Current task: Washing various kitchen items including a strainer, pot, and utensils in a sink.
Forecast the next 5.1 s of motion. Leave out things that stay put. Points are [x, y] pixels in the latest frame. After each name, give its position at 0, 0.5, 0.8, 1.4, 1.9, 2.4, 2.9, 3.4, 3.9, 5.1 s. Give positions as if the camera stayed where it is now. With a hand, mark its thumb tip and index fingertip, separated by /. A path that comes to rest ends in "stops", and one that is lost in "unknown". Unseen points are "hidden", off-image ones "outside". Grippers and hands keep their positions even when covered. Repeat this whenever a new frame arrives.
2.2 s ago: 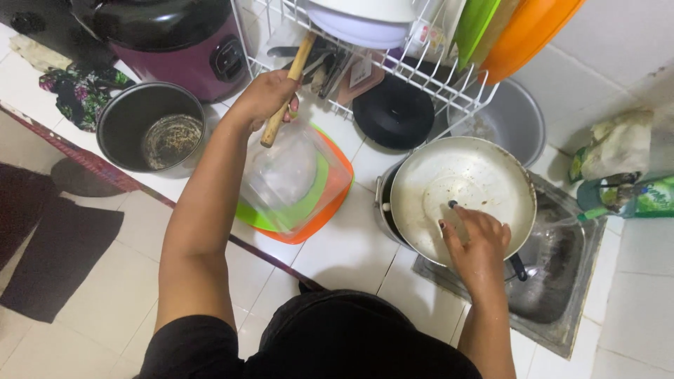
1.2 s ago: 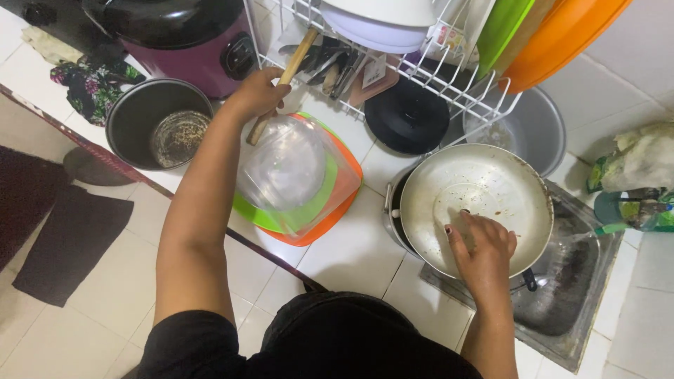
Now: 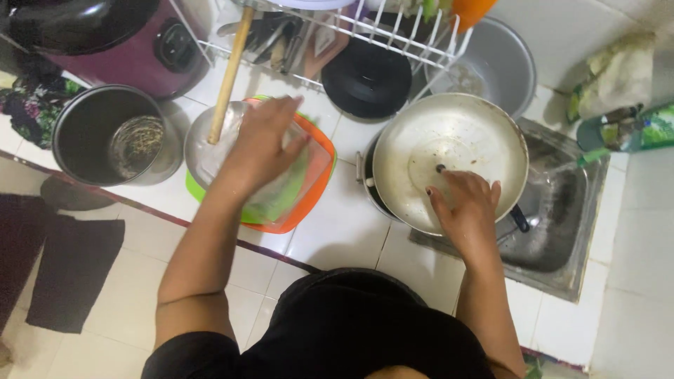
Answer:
small steel saucepan with black handle: [518, 217] [518, 217] [518, 217] [518, 217] [518, 217] [555, 167] [579, 174] [599, 189] [615, 213] [668, 227]
metal tap handle with blue cap: hidden hidden hidden hidden [649, 128] [649, 128] [649, 128] [635, 118] [603, 120] [603, 120]
left hand: [306, 140]/[299, 99] [404, 226]/[413, 198] [444, 257]/[454, 233] [539, 278]/[538, 257] [512, 247]/[506, 233] [496, 248]/[486, 235] [531, 220]/[527, 200] [647, 168]/[630, 120] [546, 179]/[528, 145] [505, 243]/[501, 236]
right hand: [431, 193]/[442, 175] [451, 204]/[465, 189] [494, 215]/[500, 207] [579, 252]/[585, 247] [530, 220]/[532, 216] [498, 215]/[499, 216] [508, 221]/[504, 218] [526, 250]/[522, 247] [537, 267]/[527, 254] [544, 267]/[551, 248]

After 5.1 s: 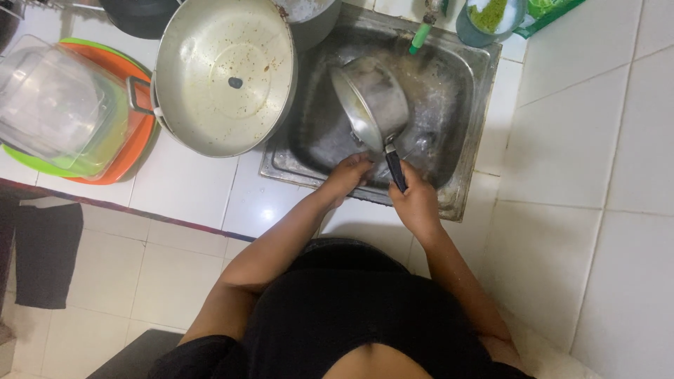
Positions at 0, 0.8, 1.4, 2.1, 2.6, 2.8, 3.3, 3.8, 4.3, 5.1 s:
small steel saucepan with black handle: [370, 102] [384, 91] [374, 78] [371, 77] [380, 78] [385, 78] [386, 80] [387, 91] [388, 112] [388, 121]
green scouring sponge: [489, 14] [489, 14] [491, 10] [494, 7] [506, 5] [508, 3] [498, 2] [455, 66] [376, 112] [382, 106]
left hand: [371, 164]/[376, 157] [386, 125]/[406, 153] [372, 126]/[354, 123] [368, 123]/[342, 107] [374, 123]/[360, 122] [375, 124]/[364, 125] [374, 121]/[366, 127] [372, 130]/[370, 137] [373, 144]/[371, 156] [369, 156]/[370, 159]
right hand: [394, 183]/[400, 159] [384, 172]/[380, 169] [477, 14]/[494, 5] outside outside outside outside [471, 43]/[465, 35] [388, 127]/[383, 98] [387, 116]/[389, 118]

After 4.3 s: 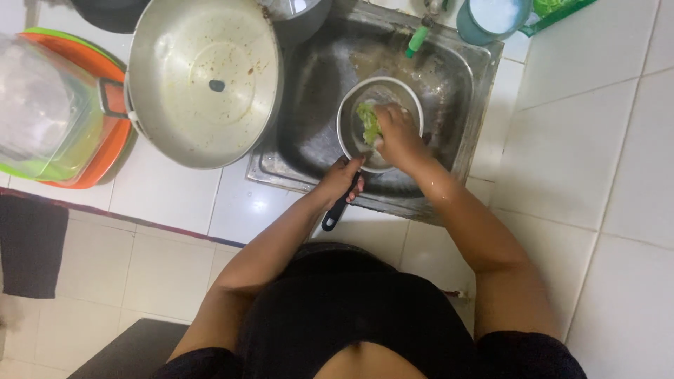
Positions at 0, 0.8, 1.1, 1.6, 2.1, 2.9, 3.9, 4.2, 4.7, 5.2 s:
small steel saucepan with black handle: [379, 124] [382, 132] [381, 131] [385, 136] [387, 133] [389, 141] [389, 141] [389, 144] [387, 133] [386, 135]
green scouring sponge: [368, 121] [372, 114] [359, 144] [365, 125] [356, 136] [361, 146] [364, 144] [368, 129] [375, 150] [378, 134]
left hand: [363, 156]/[362, 166] [360, 166]/[361, 168] [358, 166]/[358, 163] [363, 170]/[361, 169] [360, 166]/[359, 159] [365, 171]/[362, 171] [366, 173]/[363, 170] [366, 172]/[365, 176] [363, 167]/[365, 170] [363, 163]/[367, 168]
right hand: [380, 138]/[374, 107] [380, 124]/[382, 126] [365, 158]/[363, 150] [377, 128]/[373, 120] [360, 149]/[356, 139] [365, 162]/[363, 154] [359, 144]/[362, 137] [378, 130]/[378, 128] [389, 149]/[387, 138] [390, 139]/[388, 126]

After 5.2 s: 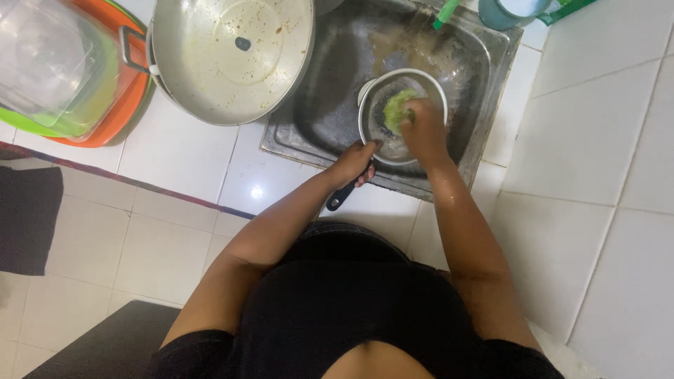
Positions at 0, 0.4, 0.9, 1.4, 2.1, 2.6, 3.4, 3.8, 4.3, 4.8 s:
green scouring sponge: [398, 111] [374, 122] [402, 115] [386, 110] [377, 130] [382, 142] [408, 137] [440, 98] [425, 98] [392, 139]
left hand: [378, 142]/[379, 150] [376, 141]/[377, 156] [374, 148]/[375, 154] [369, 132]/[376, 144] [359, 125]/[382, 150] [362, 127]/[384, 149] [384, 147]/[375, 142] stops
right hand: [406, 120]/[405, 106] [374, 137]/[374, 121] [404, 120]/[403, 120] [394, 108]/[393, 92] [380, 145]/[383, 129] [387, 148]/[389, 132] [413, 143]/[407, 140] [430, 121]/[431, 114] [419, 112]/[425, 101] [398, 150]/[394, 143]

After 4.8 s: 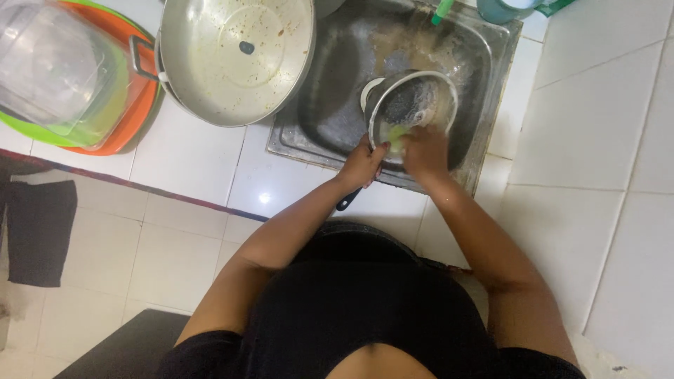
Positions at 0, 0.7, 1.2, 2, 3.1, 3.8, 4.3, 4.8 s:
green scouring sponge: [398, 137] [394, 102] [410, 98] [377, 107] [409, 101] [387, 135] [397, 103] [398, 118]
left hand: [387, 143]/[381, 141] [385, 147]/[380, 142] [384, 148]/[382, 147] [389, 144]/[385, 155] [381, 148]/[384, 148] [384, 150]/[378, 147] stops
right hand: [404, 148]/[399, 140] [395, 116]/[398, 95] [408, 113]/[407, 102] [383, 136]/[377, 114] [412, 124]/[421, 104] [388, 147]/[391, 140] [405, 117]/[403, 98] [407, 132]/[400, 115]

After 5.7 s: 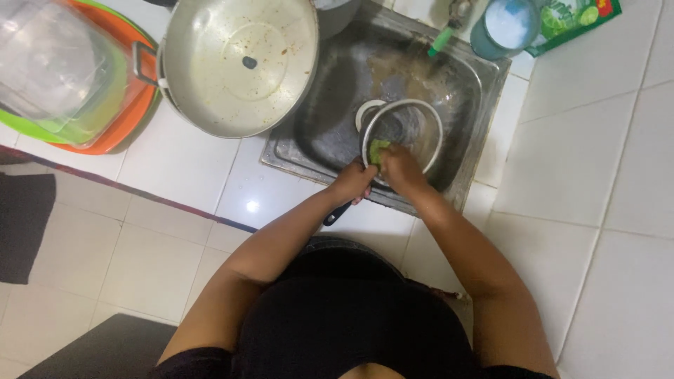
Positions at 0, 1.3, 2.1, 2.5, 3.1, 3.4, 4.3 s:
green scouring sponge: [378, 152] [417, 104] [416, 122] [379, 128] [379, 102] [427, 96] [382, 152]
left hand: [374, 165]/[374, 162] [381, 159]/[375, 165] [384, 157]/[374, 162] [380, 164]/[372, 159] [387, 171]/[374, 170] [387, 171]/[378, 172] [384, 160]/[373, 165]
right hand: [386, 163]/[381, 149] [416, 122]/[413, 110] [424, 126]/[420, 118] [384, 133]/[386, 120] [371, 125]/[380, 110] [421, 108]/[432, 98] [377, 162]/[378, 162]

